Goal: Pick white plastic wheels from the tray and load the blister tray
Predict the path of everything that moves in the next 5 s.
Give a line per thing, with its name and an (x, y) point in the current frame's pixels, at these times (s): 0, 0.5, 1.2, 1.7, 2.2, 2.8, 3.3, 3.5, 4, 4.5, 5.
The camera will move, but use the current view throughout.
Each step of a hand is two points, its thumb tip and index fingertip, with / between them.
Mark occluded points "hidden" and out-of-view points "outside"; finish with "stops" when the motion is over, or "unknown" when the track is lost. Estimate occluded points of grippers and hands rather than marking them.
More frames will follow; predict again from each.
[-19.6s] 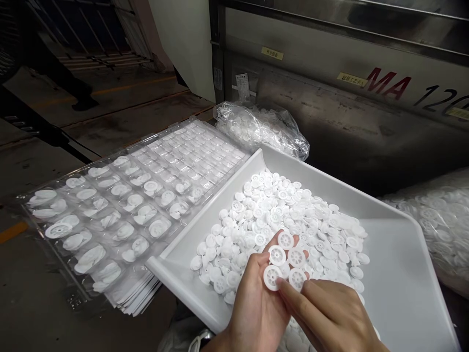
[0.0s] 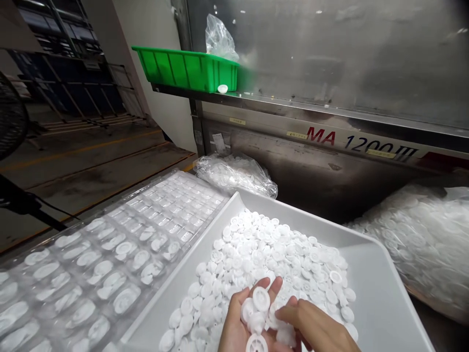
handful of white plastic wheels: (262, 319) (265, 334) (268, 348) (263, 343) (261, 337) (265, 345) (264, 342) (265, 341) (277, 351) (278, 351) outside
small bunch of white plastic wheels: hidden hidden (313, 314) (309, 307) (306, 306) (302, 305) (306, 307) (307, 308) (317, 308) (318, 313) (318, 321)
left hand: (255, 283)/(262, 279) (256, 291)/(269, 285) (254, 304)/(273, 293) (250, 306)/(270, 291) (251, 302)/(264, 286) (253, 308)/(266, 289) (255, 306)/(269, 287) (254, 306)/(269, 287) (261, 309)/(283, 297) (265, 312)/(286, 299) (273, 313)/(287, 299)

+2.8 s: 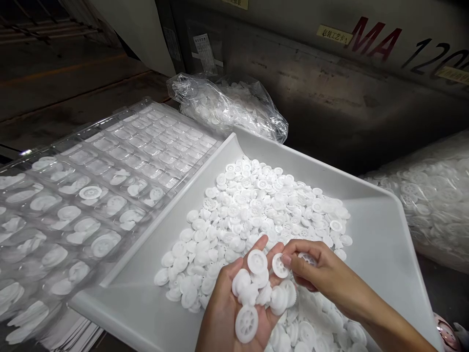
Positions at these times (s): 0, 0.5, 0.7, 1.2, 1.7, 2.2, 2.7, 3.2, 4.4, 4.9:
handful of white plastic wheels: (260, 291) (260, 292) (261, 291) (276, 304) (277, 306) (282, 309) (278, 301) (273, 301) (276, 303) (271, 297)
small bunch of white plastic wheels: (308, 259) (312, 260) (313, 261) (328, 264) (330, 271) (326, 276) (322, 262) (319, 253) hidden (350, 298)
left hand: (248, 258)/(263, 239) (250, 257)/(267, 238) (249, 256)/(268, 239) (257, 261)/(285, 250) (262, 265)/(288, 253) (272, 267)/(290, 252) (269, 261)/(283, 254) (263, 257)/(279, 249) (269, 261)/(294, 257) (259, 257)/(279, 250)
right hand: (280, 253)/(284, 277) (283, 255)/(286, 275) (284, 256)/(288, 274) (294, 263)/(296, 268) (293, 273)/(294, 275) (285, 278)/(284, 281) (287, 267)/(296, 273) (298, 251)/(301, 263) (316, 302)/(291, 289) (320, 309)/(305, 304)

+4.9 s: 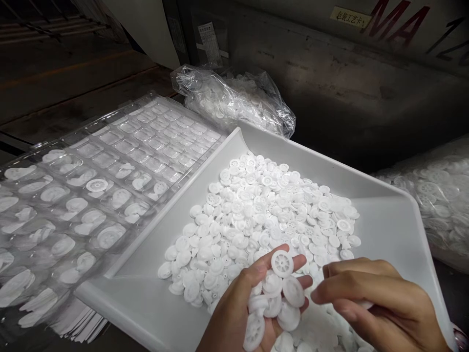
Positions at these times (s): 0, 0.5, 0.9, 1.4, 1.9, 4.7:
handful of white plastic wheels: (274, 297) (273, 295) (276, 296) (273, 290) (280, 305) hidden
small bunch of white plastic wheels: (362, 304) (347, 280) (337, 266) (329, 265) (328, 261) outside
left hand: (262, 255)/(283, 248) (260, 255)/(280, 250) (265, 261)/(285, 251) (264, 257)/(284, 244) (270, 261)/(288, 252) (289, 282)/(299, 257)

